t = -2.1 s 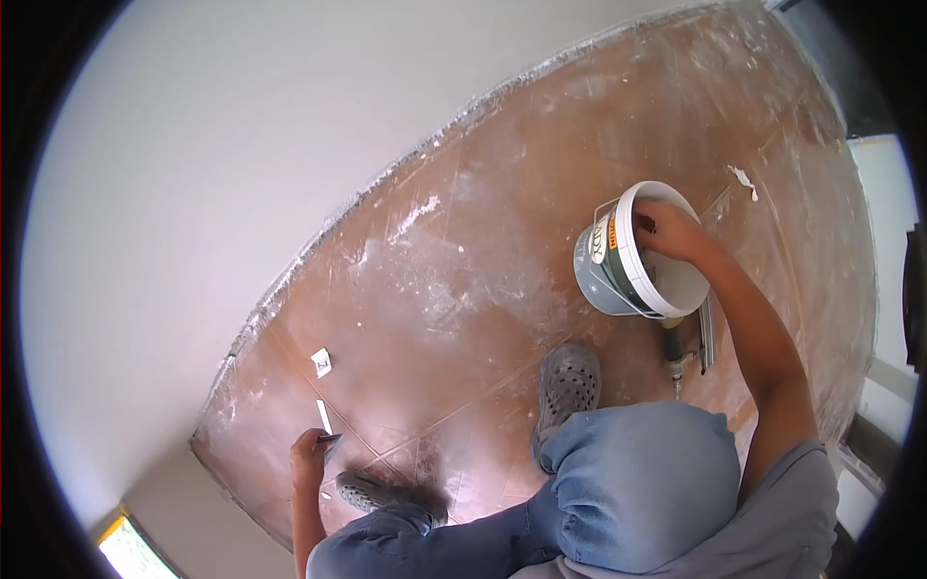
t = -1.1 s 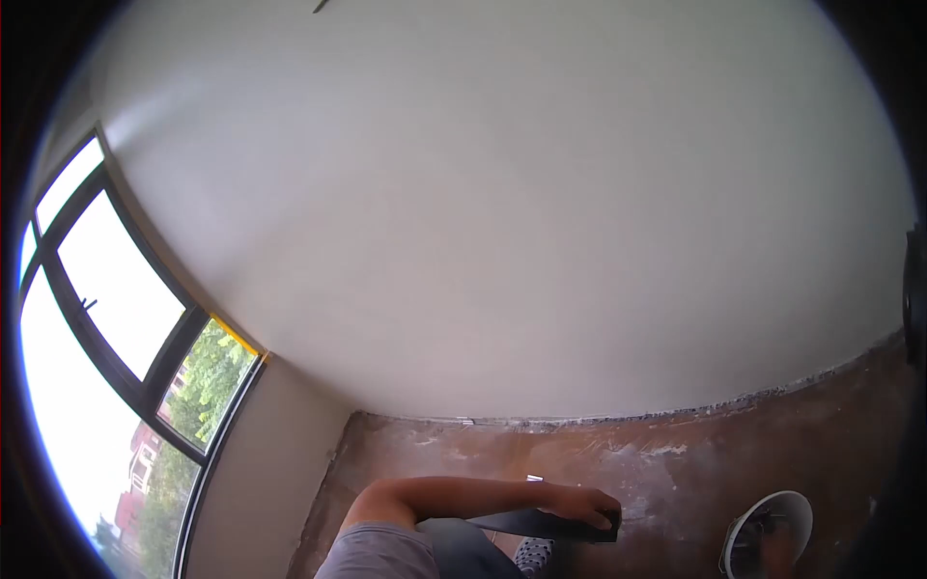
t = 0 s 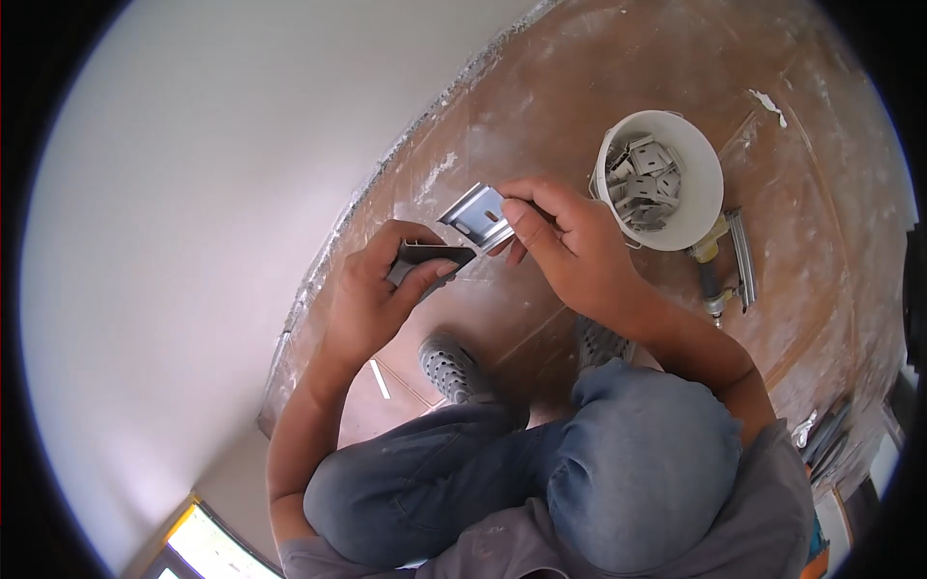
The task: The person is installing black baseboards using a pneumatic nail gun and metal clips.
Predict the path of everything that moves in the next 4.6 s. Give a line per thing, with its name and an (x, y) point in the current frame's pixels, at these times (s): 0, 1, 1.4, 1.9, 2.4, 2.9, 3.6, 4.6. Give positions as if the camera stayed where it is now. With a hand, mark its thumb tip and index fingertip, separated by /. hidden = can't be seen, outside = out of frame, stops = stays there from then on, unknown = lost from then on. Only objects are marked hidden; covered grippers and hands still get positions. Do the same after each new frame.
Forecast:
black baseboard piece: (433, 258) (460, 276) (456, 279) (457, 286) (439, 325) (443, 325) (439, 316) (450, 302)
metal mounting clip: (479, 217) (507, 244) (482, 259) (460, 266) (462, 261) (466, 253) (470, 252) (479, 249)
left hand: (445, 263)/(431, 243) (463, 285)/(451, 260) (460, 289)/(445, 256) (466, 296)/(448, 266) (472, 301)/(449, 283) (470, 288)/(456, 274) (464, 291)/(458, 271) (475, 280)/(459, 267)
right hand: (512, 206)/(498, 198) (515, 247)/(499, 225) (495, 260)/(484, 237) (486, 269)/(474, 253) (478, 266)/(472, 250) (488, 254)/(476, 244) (493, 253)/(481, 242) (499, 252)/(489, 242)

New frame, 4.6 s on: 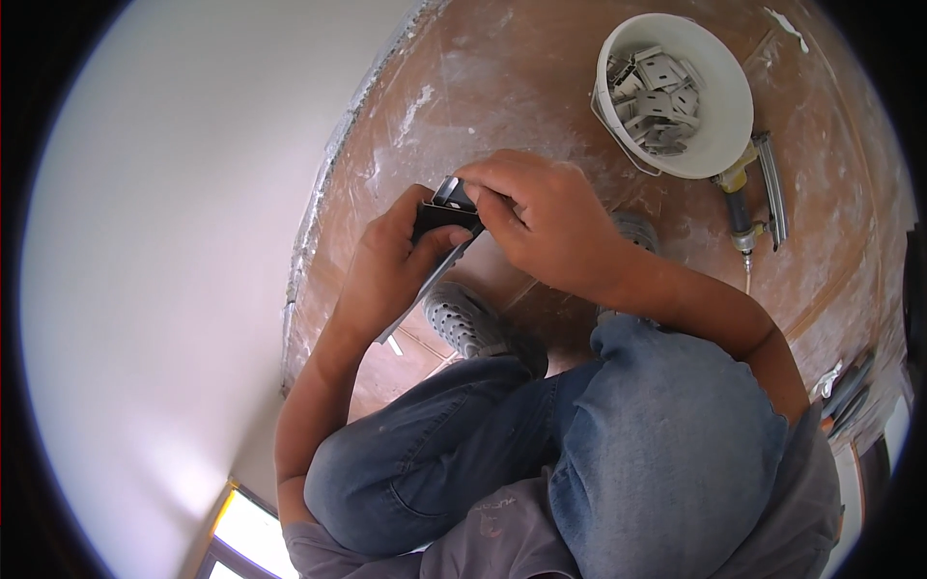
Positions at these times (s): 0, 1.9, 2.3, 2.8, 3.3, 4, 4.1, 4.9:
white plastic bucket of clips: (672, 97) (696, 14) (696, 13) (692, 14) outside (720, 1) stops
black baseboard piece: (435, 258) (354, 139) (348, 122) (343, 129) stops
metal mounting clip: (455, 194) (400, 51) (395, 40) (394, 44) (400, 41) (394, 35) stops
yellow pneumatic nail gun: (750, 190) (750, 190) (750, 190) (750, 190) (750, 190) (747, 179) (743, 178) (464, 73)
left hand: (461, 229)/(442, 216) (377, 105)/(370, 97) (355, 106)/(352, 98) (355, 87)/(372, 100) (354, 89)/(367, 94) (355, 74)/(376, 82) (357, 73)/(377, 83) (348, 74)/(377, 75)
right hand: (480, 194)/(468, 182) (672, 70)/(659, 26) (670, 67)/(658, 22) (672, 68)/(657, 21) (718, 18)/outside (726, 198)/(763, 167) (723, 202)/(757, 168) (470, 115)/(445, 70)

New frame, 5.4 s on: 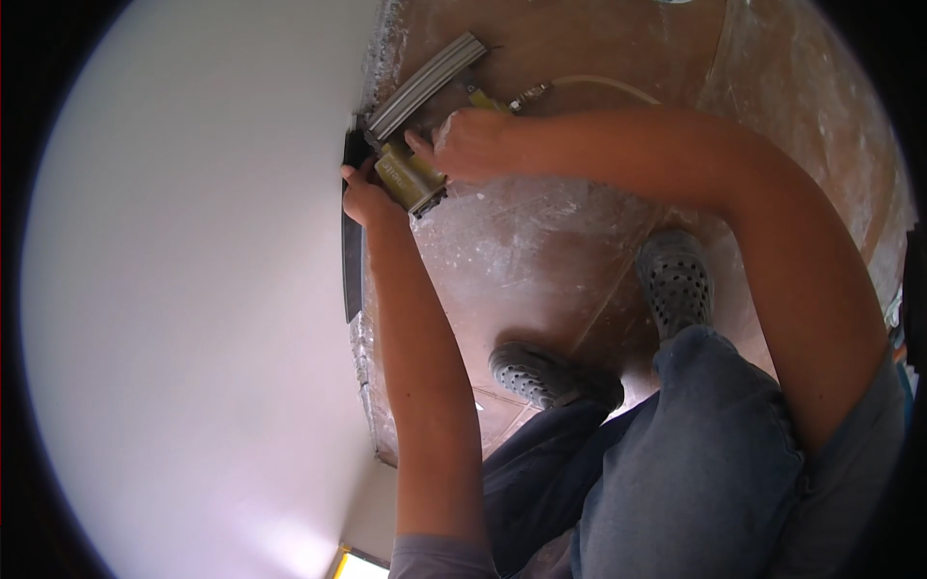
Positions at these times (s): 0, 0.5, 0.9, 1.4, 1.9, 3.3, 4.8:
yellow pneumatic nail gun: (430, 130) (431, 127) (431, 127) (432, 127) (433, 128) (523, 118) (551, 124)
left hand: (339, 169)/(372, 157) (340, 169)/(371, 158) (340, 168)/(372, 158) (340, 168)/(373, 157) (340, 170)/(370, 157) (350, 183)/(363, 188) (368, 205)/(353, 208)
right hand: (454, 179)/(415, 135) (455, 175)/(416, 130) (455, 177)/(415, 131) (456, 176)/(418, 133) (457, 177)/(420, 133) (531, 155)/(498, 108) (552, 176)/(528, 109)

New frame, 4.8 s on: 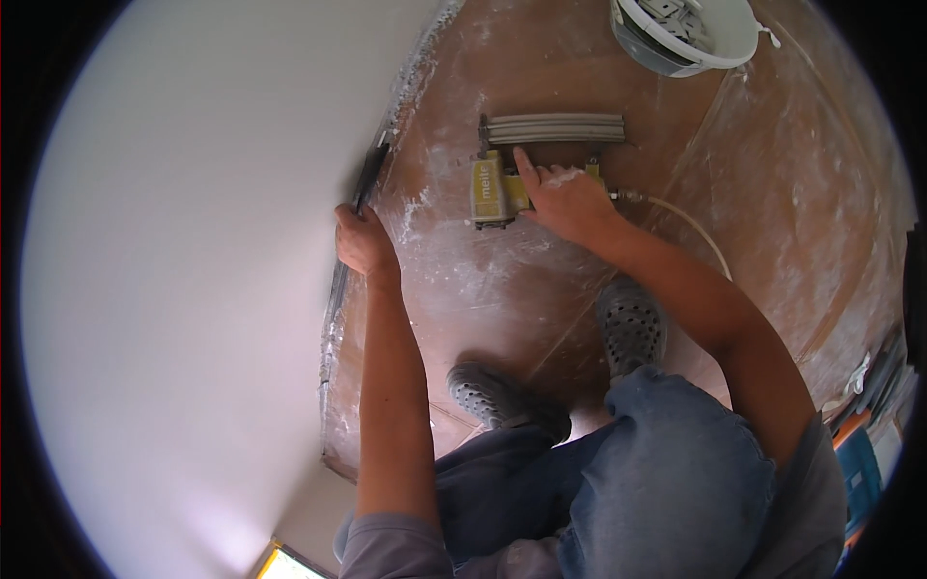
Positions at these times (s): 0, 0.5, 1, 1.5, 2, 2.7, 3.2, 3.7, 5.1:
black baseboard piece: (349, 236) (358, 243) (387, 215) (385, 256) (337, 271) (408, 68) outside (449, 7) outside
metal mounting clip: (387, 136) (390, 146) (418, 147) (409, 128) (385, 125) hidden hidden hidden outside
yellow pneumatic nail gun: (539, 168) (538, 167) (536, 165) (570, 164) (616, 131) (708, 45) (713, 46) (715, 46) outside
left hand: (364, 211)/(351, 211) (372, 212)/(366, 199) (375, 223)/(374, 203) (381, 238)/(383, 220) (343, 236)/(342, 215) (422, 28)/(422, 12) outside outside outside
right hand: (533, 215)/(523, 152) (531, 214)/(522, 151) (530, 212)/(522, 151) (555, 212)/(554, 146) (589, 172)/(602, 111) (677, 59)/(705, 30) (686, 69)/(714, 36) (688, 70)/(715, 35) outside

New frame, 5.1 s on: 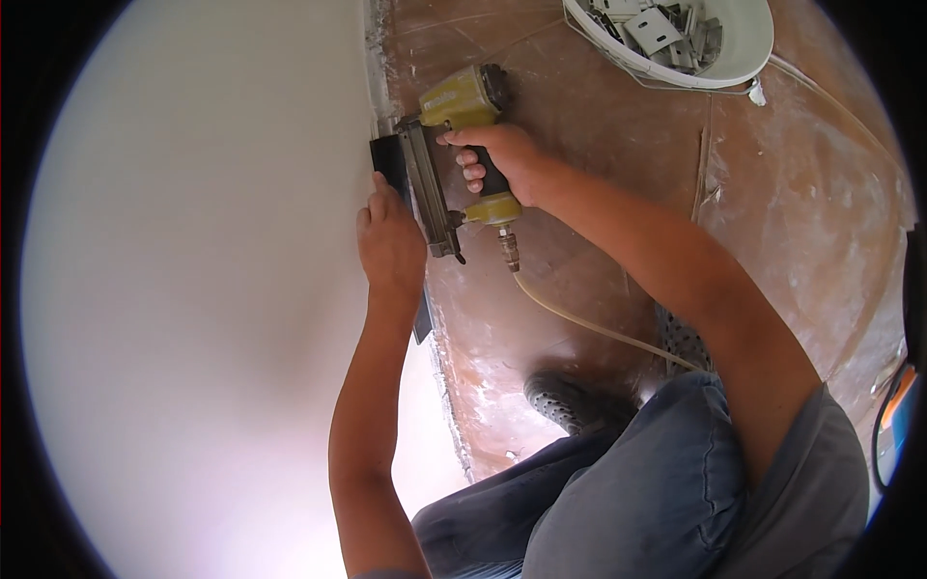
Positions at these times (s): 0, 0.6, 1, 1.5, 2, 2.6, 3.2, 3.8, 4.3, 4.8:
left hand: (400, 214)/(386, 184) (400, 219)/(389, 185) (400, 219)/(390, 185) (400, 220)/(391, 193) (403, 223)/(404, 195) (404, 224)/(403, 203) (405, 228)/(401, 212) (406, 226)/(405, 208) (408, 235)/(408, 212) (414, 234)/(409, 209)

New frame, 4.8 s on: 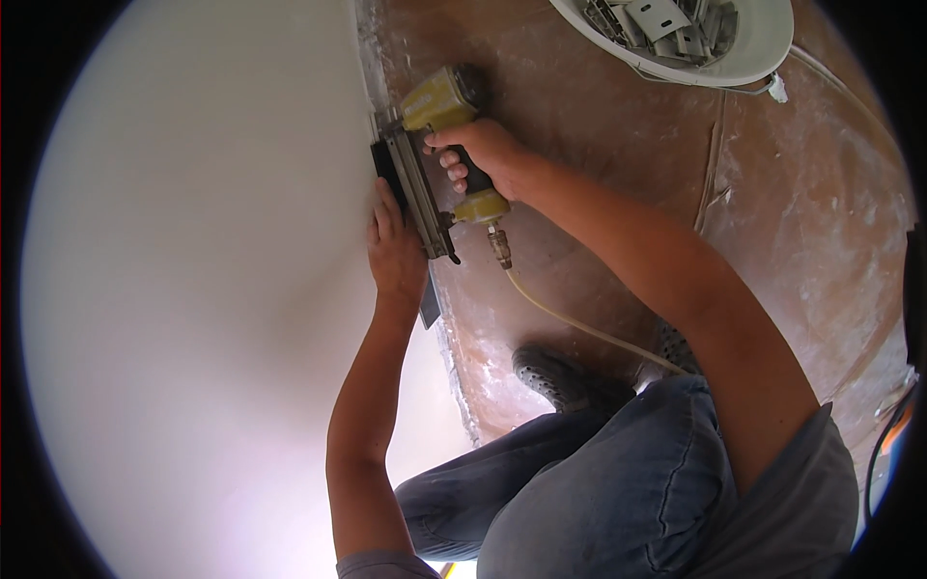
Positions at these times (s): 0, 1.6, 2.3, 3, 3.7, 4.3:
black baseboard piece: (408, 236) (407, 238) (426, 213) (433, 216) (449, 242) (457, 244)
yellow pneumatic nail gun: (443, 155) (557, 215) (693, 275) (745, 217) (765, 208) (765, 208)
left hand: (415, 224)/(409, 200) (413, 183)/(378, 174) (436, 283)/(439, 286) (455, 303)/(460, 315) (471, 324)/(472, 330) (485, 336)/(482, 341)
right hand: (428, 140)/(433, 152) (565, 201)/(547, 202) (695, 305)/(689, 228) (742, 262)/(758, 191) (473, 144)/(469, 111) (406, 132)/(400, 103)

